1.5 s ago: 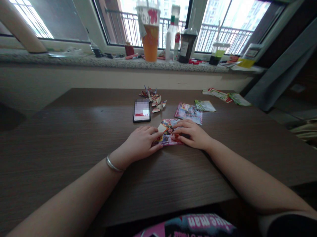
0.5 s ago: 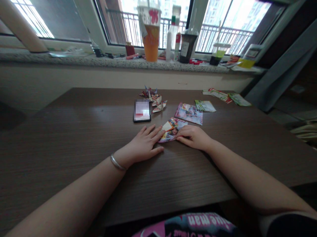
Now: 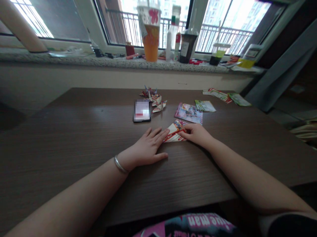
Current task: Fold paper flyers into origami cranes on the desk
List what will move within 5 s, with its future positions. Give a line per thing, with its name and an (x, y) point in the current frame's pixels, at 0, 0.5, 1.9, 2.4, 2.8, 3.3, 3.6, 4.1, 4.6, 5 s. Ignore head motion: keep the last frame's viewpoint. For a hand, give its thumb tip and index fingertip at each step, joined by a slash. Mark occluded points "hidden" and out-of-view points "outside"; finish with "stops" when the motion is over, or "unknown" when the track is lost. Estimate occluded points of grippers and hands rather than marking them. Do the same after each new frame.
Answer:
left hand: (168, 156)/(169, 131) (170, 159)/(174, 137) (167, 153)/(174, 140) (166, 149)/(171, 143) (165, 147)/(169, 143) (166, 145)/(169, 144) (166, 145)/(169, 143) (163, 145)/(166, 144) (160, 145)/(166, 145) (157, 144)/(163, 146)
right hand: (179, 133)/(180, 135) (182, 132)/(185, 134) (174, 138)/(173, 137) (173, 136)/(176, 136) stops

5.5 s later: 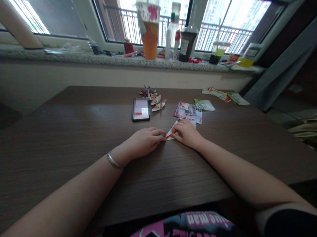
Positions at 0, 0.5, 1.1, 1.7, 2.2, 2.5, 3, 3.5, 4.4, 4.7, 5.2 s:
colorful partly folded paper flyer: (173, 130) (171, 128) (171, 130) (168, 130) (163, 128) stops
left hand: (161, 141)/(168, 140) (162, 146)/(163, 147) (164, 144)/(170, 137) (167, 152)/(168, 141) (165, 148)/(166, 133) (164, 148)/(165, 132) (165, 149)/(166, 132) (165, 149)/(166, 132) (165, 149)/(170, 136) stops
right hand: (171, 135)/(173, 135) (173, 131)/(174, 116) (175, 130)/(173, 119) (173, 133)/(172, 128) (170, 140)/(169, 138) (167, 145)/(168, 137) (167, 143)/(170, 132) (170, 136)/(172, 126) (173, 128)/(174, 121) (172, 127)/(174, 120) (173, 125)/(174, 118)

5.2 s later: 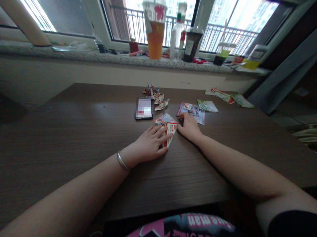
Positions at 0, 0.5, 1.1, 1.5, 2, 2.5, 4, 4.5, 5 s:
colorful partly folded paper flyer: (167, 128) (168, 128) (167, 129) (167, 130) (168, 128) (170, 130) (168, 129) (168, 122) (168, 121)
left hand: (168, 148)/(173, 135) (169, 148)/(174, 135) (168, 142)/(168, 132) (166, 140)/(166, 125) (167, 142)/(169, 124) (167, 142)/(172, 128) (151, 131)/(148, 134) (154, 128)/(149, 130) (159, 124)/(150, 126)
right hand: (178, 124)/(179, 117) (180, 123)/(179, 117) (172, 130)/(169, 121) (172, 131)/(169, 118) (181, 116)/(175, 115) (179, 127)/(175, 123) (183, 134)/(178, 134) (187, 129)/(186, 132) (180, 124)/(181, 117)

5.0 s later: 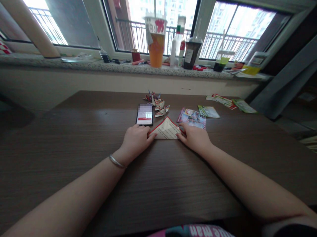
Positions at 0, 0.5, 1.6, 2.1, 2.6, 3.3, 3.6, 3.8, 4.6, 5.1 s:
left hand: (157, 133)/(148, 136) (153, 134)/(148, 133) (150, 131)/(154, 131) (160, 143)/(165, 144) (160, 144)/(164, 144) (163, 153)/(163, 144) (163, 153)/(163, 145) (163, 151)/(161, 146) (160, 136)/(158, 140) (158, 135)/(153, 139)
right hand: (178, 134)/(180, 126) (179, 134)/(178, 129) (178, 132)/(176, 132) (176, 144)/(173, 144) (172, 145)/(171, 146) (172, 142)/(171, 142) (172, 142)/(171, 142) (171, 143)/(170, 143) (172, 141)/(167, 139) (173, 140)/(167, 138)

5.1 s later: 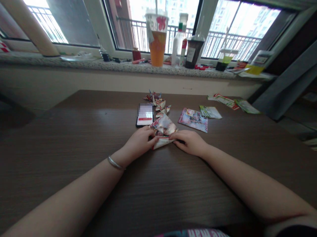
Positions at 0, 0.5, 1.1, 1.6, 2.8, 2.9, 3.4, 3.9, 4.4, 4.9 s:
left hand: (160, 138)/(154, 142) (159, 137)/(154, 140) (158, 136)/(155, 138) (156, 137)/(157, 138) (161, 141)/(160, 140) (161, 140)/(160, 139) (163, 145)/(165, 142) (165, 149)/(166, 140) (163, 149)/(167, 142) (165, 150)/(167, 142)

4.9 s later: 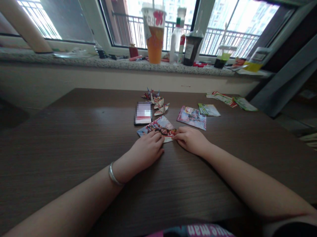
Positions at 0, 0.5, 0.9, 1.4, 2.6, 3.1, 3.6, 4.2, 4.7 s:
left hand: (164, 149)/(165, 141) (167, 153)/(170, 141) (167, 153)/(171, 140) (167, 153)/(170, 141) (167, 154)/(171, 142) (166, 154)/(171, 142) (166, 154)/(170, 142) (165, 152)/(169, 142) (158, 149)/(163, 145)
right hand: (177, 139)/(171, 140) (178, 140)/(174, 141) (177, 141)/(172, 142) (178, 141)/(176, 141) (179, 137)/(182, 139) (183, 137)/(186, 137) (181, 137)/(179, 138) (176, 142)/(172, 143) (177, 142)/(173, 144)

